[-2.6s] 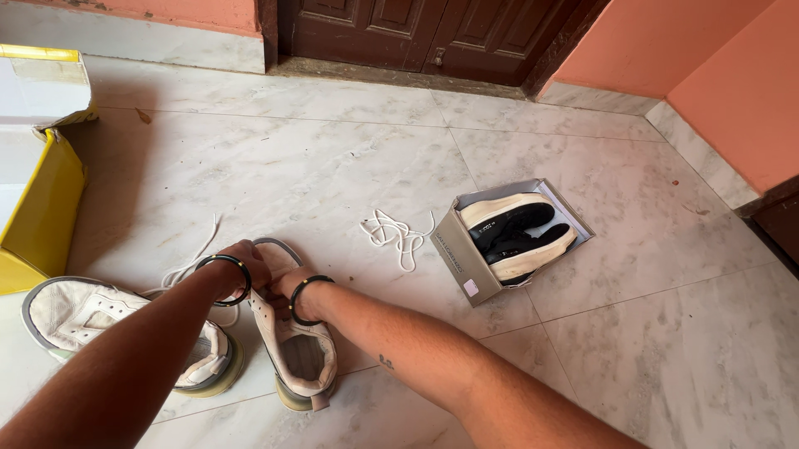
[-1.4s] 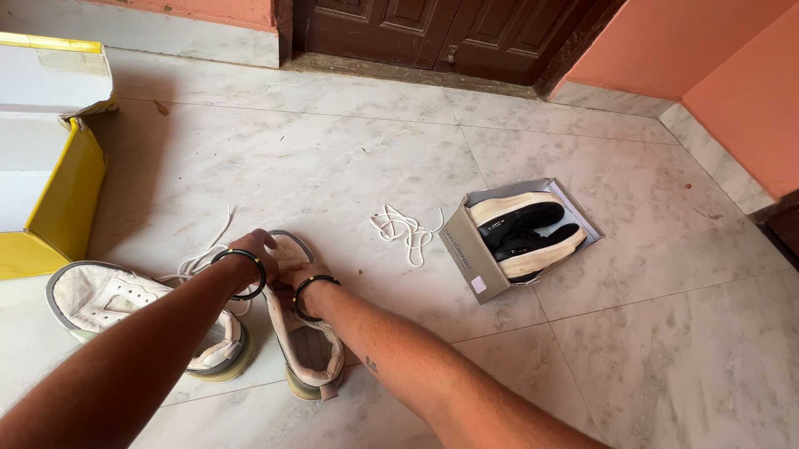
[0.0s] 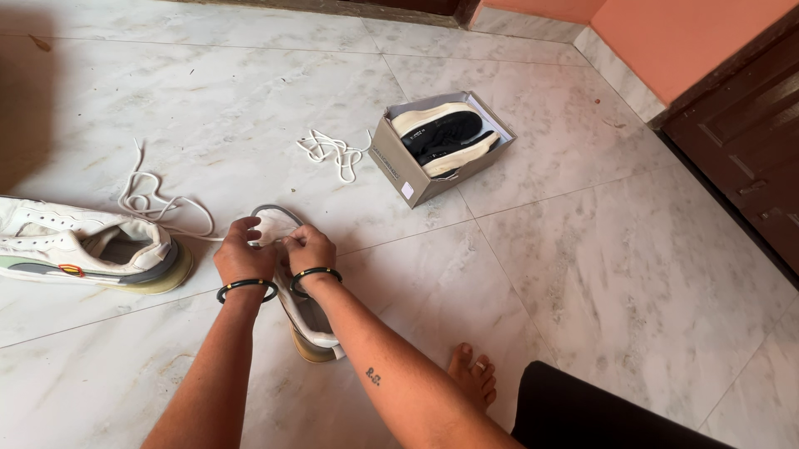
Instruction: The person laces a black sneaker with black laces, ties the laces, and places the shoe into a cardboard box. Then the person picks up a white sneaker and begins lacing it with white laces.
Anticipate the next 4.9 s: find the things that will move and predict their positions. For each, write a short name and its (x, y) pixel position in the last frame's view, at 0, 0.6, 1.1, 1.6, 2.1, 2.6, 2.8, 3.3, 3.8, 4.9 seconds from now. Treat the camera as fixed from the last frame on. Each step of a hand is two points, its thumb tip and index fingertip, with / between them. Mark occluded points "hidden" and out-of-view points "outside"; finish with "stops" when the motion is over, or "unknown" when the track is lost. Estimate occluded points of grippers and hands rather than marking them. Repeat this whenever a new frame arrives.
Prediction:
white shoelace: (187, 215) (210, 219) (226, 203) stops
left hand: (271, 246)/(255, 223) (255, 257)/(253, 231) (264, 255)/(254, 223) (292, 249)/(285, 241) (275, 260)/(273, 259) (274, 263)/(274, 263) (274, 259)/(273, 262) (279, 255)/(278, 254) (282, 250)/(276, 251) (276, 258)/(277, 255)
right hand: (287, 239)/(289, 242) (306, 234)/(306, 236) (337, 211)/(336, 212) (296, 242)/(295, 244) (294, 261)/(294, 246) (300, 260)/(294, 244) (302, 260)/(294, 245) (298, 259)/(293, 241) (296, 261)/(290, 243) (297, 263)/(288, 247)

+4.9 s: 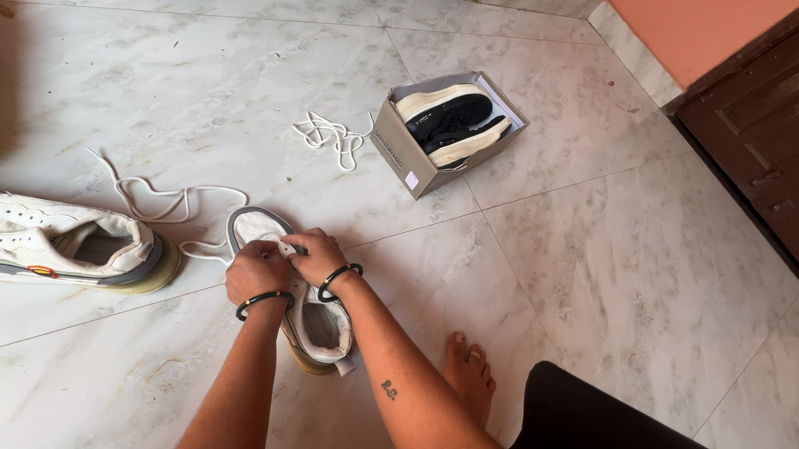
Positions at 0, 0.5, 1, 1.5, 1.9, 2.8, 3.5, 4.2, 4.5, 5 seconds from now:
white shoelace: (212, 188) (210, 189) (211, 189) (214, 188) (211, 188) (186, 192) (211, 189) (217, 185) (263, 220) (253, 216)
left hand: (270, 252)/(272, 249) (267, 250)/(272, 245) (270, 251)/(271, 246) (253, 242)/(252, 236) (242, 217)/(250, 207) (244, 196)/(246, 180) (245, 216)/(251, 208) (263, 215)/(262, 220) (270, 159)/(269, 156) (204, 74)/(202, 78)
right hand: (293, 258)/(284, 239) (293, 258)/(288, 239) (297, 258)/(289, 240) (282, 268)/(289, 242) (281, 260)/(290, 240) (287, 288)/(283, 245) (302, 274)/(291, 242) (297, 248)/(293, 236) (293, 258)/(290, 243) (294, 256)/(291, 242)

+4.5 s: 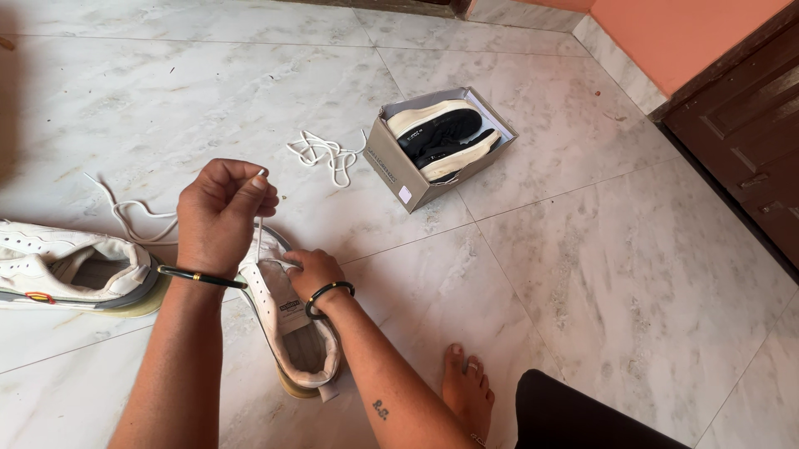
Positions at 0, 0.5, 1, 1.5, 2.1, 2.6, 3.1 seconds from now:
white shoelace: (258, 237) (247, 234) (211, 208) stops
left hand: (264, 177)/(263, 175) (197, 102)/(195, 105) (280, 261)/(283, 259) (281, 267)/(277, 271) (276, 269)/(277, 264) stops

